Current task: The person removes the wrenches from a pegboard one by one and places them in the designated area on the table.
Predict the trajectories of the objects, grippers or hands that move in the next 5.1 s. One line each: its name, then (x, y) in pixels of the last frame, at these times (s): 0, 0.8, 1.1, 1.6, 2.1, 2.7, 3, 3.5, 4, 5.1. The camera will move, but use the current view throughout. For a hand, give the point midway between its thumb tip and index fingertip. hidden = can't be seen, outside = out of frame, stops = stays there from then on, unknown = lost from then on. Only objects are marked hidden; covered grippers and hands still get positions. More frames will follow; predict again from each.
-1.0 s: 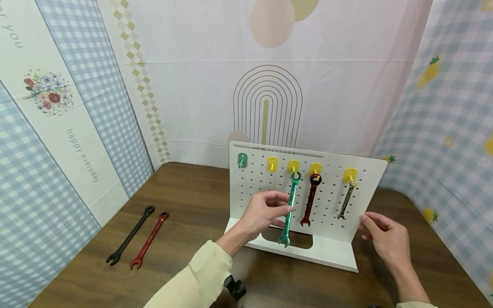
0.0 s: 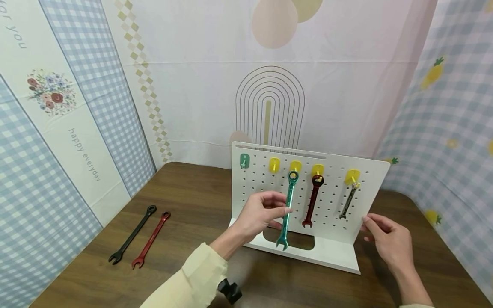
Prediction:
green wrench: (288, 210) (280, 213) (278, 215) (273, 221) (267, 223) (261, 225) (259, 226) (248, 228) (241, 227) (228, 228)
left hand: (292, 207) (285, 210) (282, 213) (277, 216) (271, 219) (266, 221) (263, 222) (252, 224) (246, 224) (233, 224)

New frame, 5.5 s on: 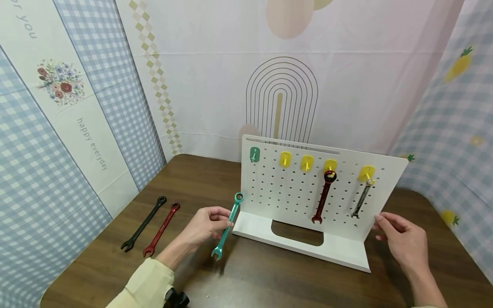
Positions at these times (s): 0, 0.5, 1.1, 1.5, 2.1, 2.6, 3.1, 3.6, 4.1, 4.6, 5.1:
green wrench: (229, 225) (226, 225) (220, 225) (211, 225) (202, 225) (192, 229) (185, 233) (184, 233) (181, 233) stops
left hand: (234, 220) (231, 220) (224, 221) (217, 221) (208, 223) (197, 224) (190, 227) (188, 227) (185, 227) (182, 228) (195, 213)

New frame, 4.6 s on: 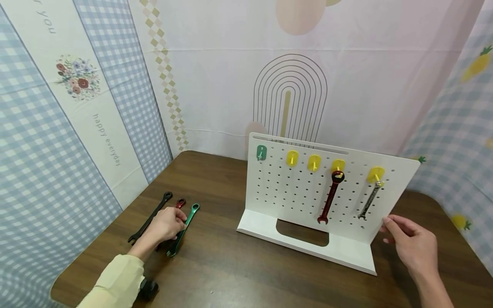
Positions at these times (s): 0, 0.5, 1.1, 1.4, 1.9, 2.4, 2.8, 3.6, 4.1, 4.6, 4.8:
left hand: (187, 224) (200, 210) (247, 205) (271, 203) (295, 201) (304, 200) (311, 202) (326, 200) (333, 200) stops

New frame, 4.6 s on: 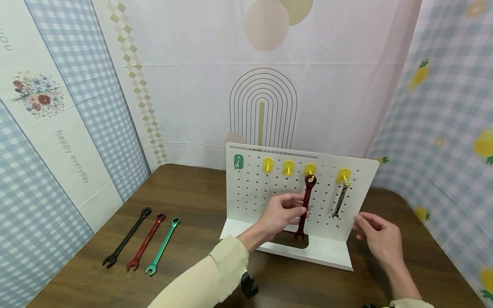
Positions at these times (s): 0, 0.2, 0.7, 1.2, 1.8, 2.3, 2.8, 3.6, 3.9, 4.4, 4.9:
dark red wrench: (305, 207) (305, 208) (307, 212) (309, 208) (311, 211) (303, 220) (294, 227) (279, 232) (273, 233) (267, 232) (258, 235)
left hand: (308, 204) (309, 204) (311, 207) (314, 203) (315, 205) (309, 213) (300, 221) (285, 226) (279, 226) (272, 225) (263, 226)

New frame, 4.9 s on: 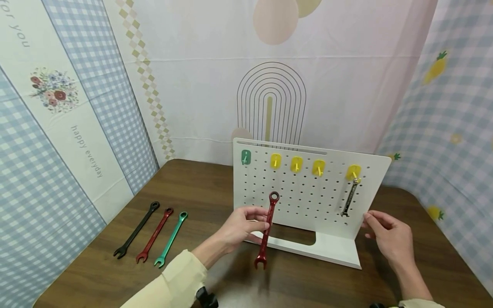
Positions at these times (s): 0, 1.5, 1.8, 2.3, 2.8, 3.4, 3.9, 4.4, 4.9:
dark red wrench: (267, 228) (239, 228) (237, 226) (243, 217) (250, 209) (242, 213) (230, 218) (218, 222) (216, 223)
left hand: (273, 220) (246, 220) (243, 220) (239, 219) (233, 217) (225, 220) (213, 225) (205, 227) (202, 228)

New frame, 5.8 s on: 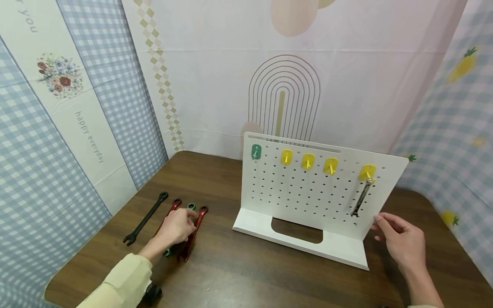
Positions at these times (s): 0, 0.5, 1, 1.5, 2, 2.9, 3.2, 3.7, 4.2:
dark red wrench: (194, 234) (217, 237) stops
left hand: (198, 221) (211, 213) (249, 209) (283, 204) (303, 201) (331, 201) (340, 201) (354, 199) (367, 196)

